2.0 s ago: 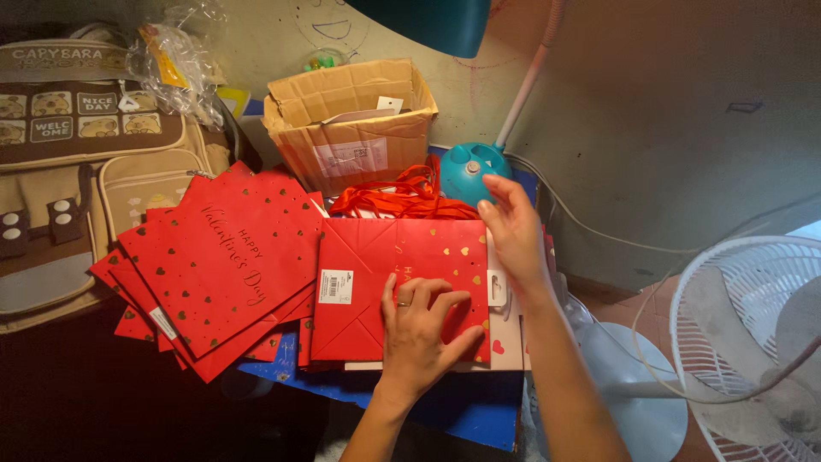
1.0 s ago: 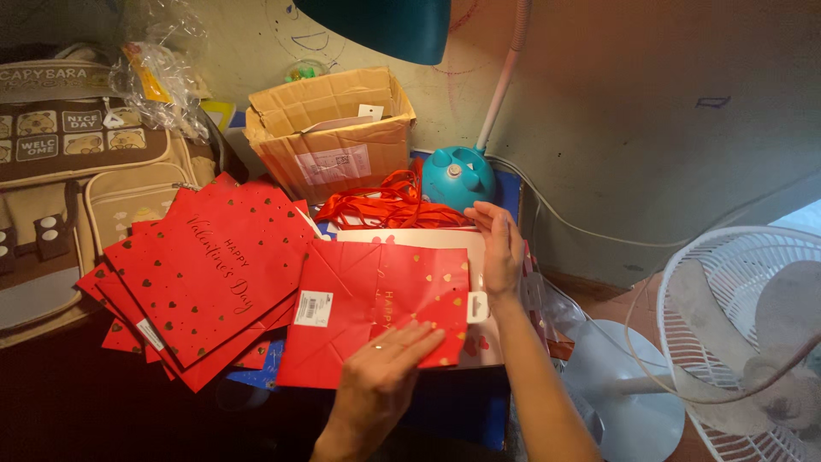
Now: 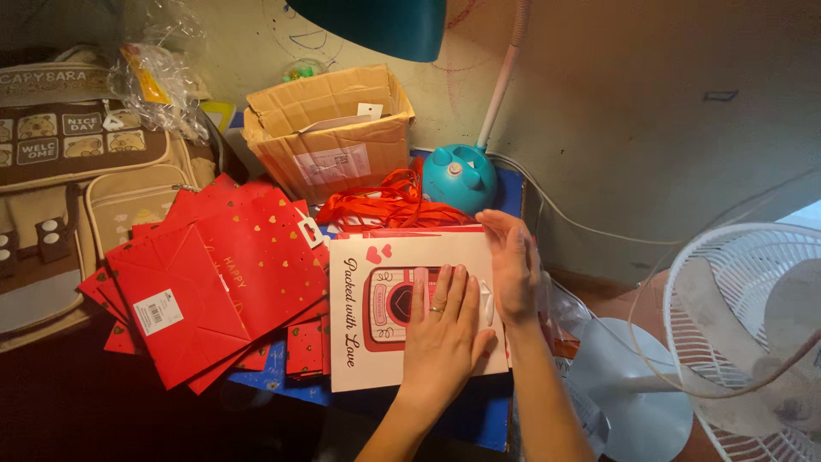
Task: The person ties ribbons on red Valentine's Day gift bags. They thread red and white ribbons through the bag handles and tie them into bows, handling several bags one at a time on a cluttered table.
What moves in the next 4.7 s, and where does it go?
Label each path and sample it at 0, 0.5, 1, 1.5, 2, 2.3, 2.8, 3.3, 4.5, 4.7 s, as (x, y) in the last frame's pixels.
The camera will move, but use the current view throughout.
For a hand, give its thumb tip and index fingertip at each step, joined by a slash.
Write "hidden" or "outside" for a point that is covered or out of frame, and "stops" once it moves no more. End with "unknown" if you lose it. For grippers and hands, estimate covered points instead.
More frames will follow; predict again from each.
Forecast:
white 'Packed with Love' gift bag: (418, 311) (408, 322) (407, 319) (404, 318) (397, 320) (398, 321) (397, 319) (402, 320) stops
white ribbon handle: (482, 303) (476, 310) (470, 309) (457, 310) (448, 310) (448, 309) (444, 307) (458, 306) (458, 304) (447, 303)
left hand: (492, 326)/(472, 274) (483, 327)/(459, 295) (472, 304)/(460, 303) (454, 305)/(445, 308) (443, 309)/(438, 312) (441, 310)/(438, 312) (431, 307)/(433, 311) (462, 298)/(456, 286) (467, 293)/(460, 278) (453, 285)/(449, 285)
right hand: (517, 227)/(488, 215) (496, 317)/(506, 288) (501, 320)/(494, 294) (455, 310)/(462, 281) (462, 312)/(459, 309) (465, 324)/(457, 323) (470, 303)/(466, 286) (475, 300)/(465, 289) (481, 303)/(469, 298) (478, 302)/(469, 298)

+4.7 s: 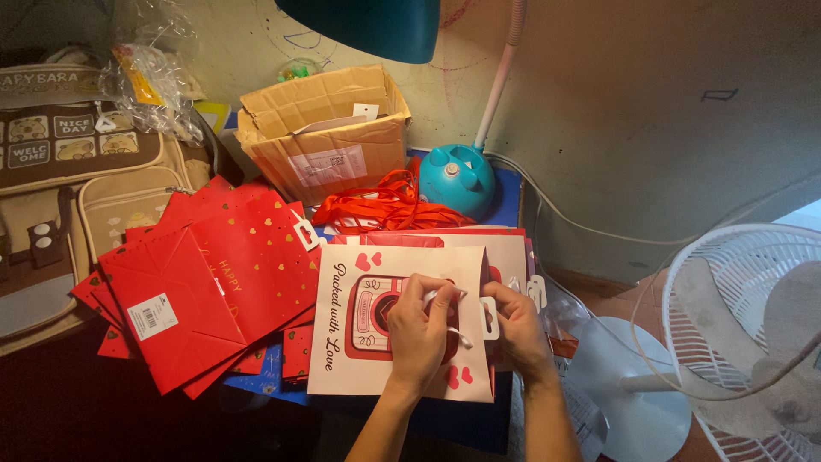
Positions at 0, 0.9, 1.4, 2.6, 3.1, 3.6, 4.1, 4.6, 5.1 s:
white 'Packed with Love' gift bag: (402, 321) (402, 321) (402, 322) (402, 321) (403, 322) (403, 322) (397, 321) (389, 302) (389, 302)
white ribbon handle: (445, 304) (450, 296) (443, 304) (450, 306) (451, 314) (440, 307) (361, 289) (349, 277) (348, 280)
left hand: (451, 286)/(447, 286) (467, 299)/(456, 274) (456, 291)/(449, 283) (462, 297)/(457, 296) (469, 305)/(465, 300) (453, 297)/(451, 288) (469, 349)/(464, 325) (458, 313)/(447, 310) (474, 328)/(442, 323)
right hand: (477, 302)/(468, 298) (483, 308)/(471, 301) (478, 304)/(471, 294) (477, 304)/(473, 293) (481, 306)/(476, 300) (477, 306)/(473, 300) (480, 312)/(470, 300) (476, 322)/(466, 299) (469, 318)/(465, 303)

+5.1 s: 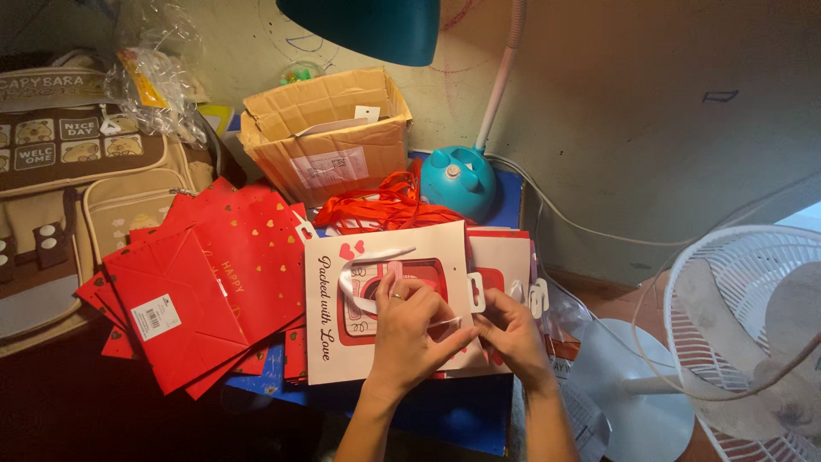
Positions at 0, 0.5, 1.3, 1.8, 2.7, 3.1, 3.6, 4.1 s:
white ribbon handle: (349, 281) (349, 282) (356, 282) (376, 285) (478, 302) (482, 312) (465, 319) (472, 317)
left hand: (475, 329)/(443, 324) (462, 321)/(444, 320) (457, 320)/(444, 319) stops
right hand: (470, 319)/(465, 304) (465, 320)/(464, 313) (463, 323)/(464, 316) (463, 324)/(464, 316) (475, 317)/(482, 291) (492, 305)/(489, 302) (459, 328)/(462, 318) (466, 317)/(465, 310)

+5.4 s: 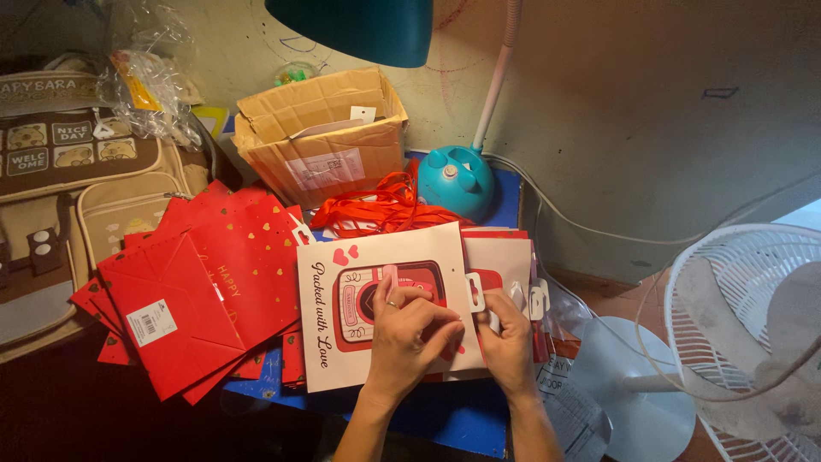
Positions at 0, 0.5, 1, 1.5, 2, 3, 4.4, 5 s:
white 'Packed with Love' gift bag: (387, 307) (387, 307) (387, 306) (388, 307) (386, 307) (359, 307) (371, 313) (375, 312)
white ribbon handle: (485, 321) hidden hidden hidden hidden (493, 296) (483, 256) (418, 247)
left hand: (459, 327)/(453, 319) (456, 327)/(454, 319) (457, 328)/(455, 320) (460, 324)/(451, 319) (460, 326)/(446, 321) (380, 333)/(383, 320) (443, 287)/(435, 280) (440, 287)/(433, 273)
right hand: (477, 312)/(473, 305) (479, 316)/(463, 304) (474, 323)/(465, 297) (471, 318)/(463, 296) (474, 321)/(465, 310) (481, 294)/(491, 268) (499, 191)/(489, 180) (447, 252)/(463, 238)

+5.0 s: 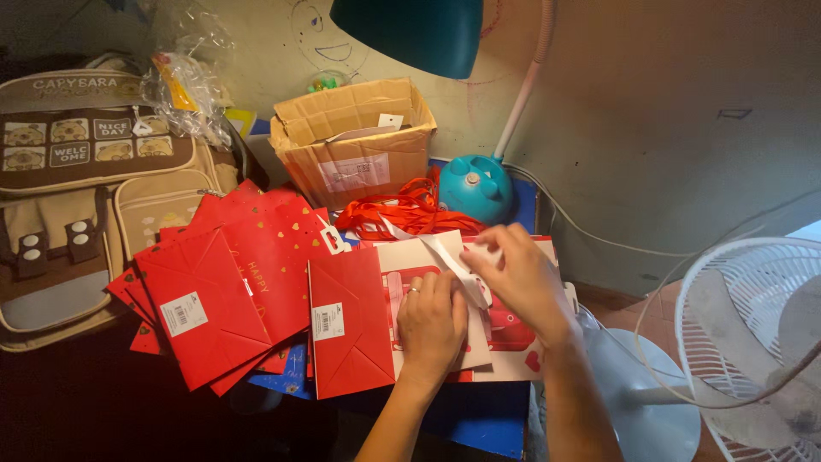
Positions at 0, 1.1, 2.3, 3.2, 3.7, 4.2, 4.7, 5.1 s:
white ribbon handle: (439, 253) (491, 214) stops
white ribbon handle: hidden (446, 284) (466, 297) (446, 307) (459, 303) (444, 314) (434, 294) (447, 282)
left hand: (459, 293)/(453, 279) (456, 291)/(451, 289) (464, 301)/(459, 304) (437, 305)/(434, 311) (467, 306)/(466, 288) (448, 289)/(444, 274) (436, 282)/(432, 272) (470, 294)/(466, 287)
right hand: (467, 259)/(483, 246) (475, 276)/(476, 269) (480, 290)/(470, 290) (485, 295)/(484, 305) (485, 298)/(481, 282) (481, 296)/(477, 289) stops

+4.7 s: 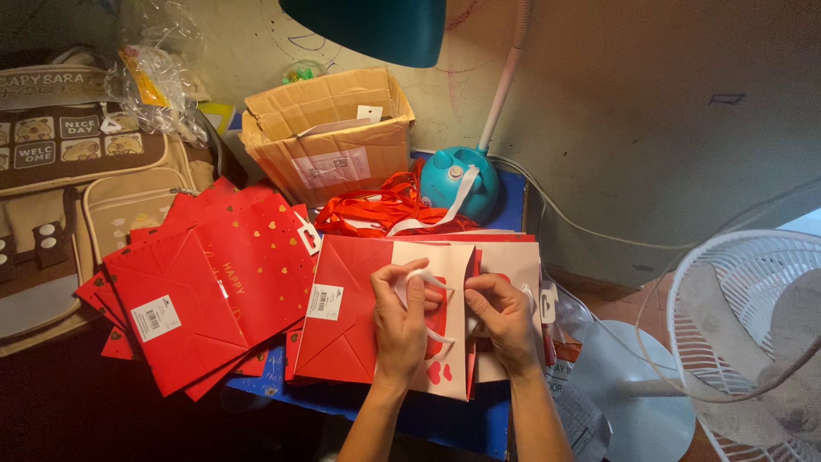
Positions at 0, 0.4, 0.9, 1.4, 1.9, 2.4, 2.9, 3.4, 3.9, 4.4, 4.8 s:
white 'Packed with Love' gift bag: (389, 313) (389, 313) (389, 313) (388, 313) (387, 313) (388, 314) (390, 312) (392, 290) (378, 280) stops
white ribbon handle: (417, 291) (430, 279) (399, 276) (398, 277) (398, 276) (399, 278) (371, 311) (370, 257) (353, 256) (355, 258) (369, 267)
left hand: (418, 279)/(415, 269) (454, 291)/(451, 283) (451, 290)/(437, 265) (450, 288)/(444, 275) (447, 286)/(445, 288) (451, 289)/(450, 285) (389, 285)/(349, 253) (448, 333)/(453, 308) (444, 290)/(428, 293) (455, 307)/(431, 303) (445, 306)/(431, 308)
right hand: (467, 293)/(465, 287) (468, 293)/(467, 286) (469, 297)/(465, 289) (467, 294)/(464, 288) (463, 291)/(461, 287) (465, 290)/(461, 288) (468, 286)/(461, 279) (470, 299)/(461, 278) (455, 312)/(451, 291) (454, 309)/(451, 299) (477, 288)/(477, 280)

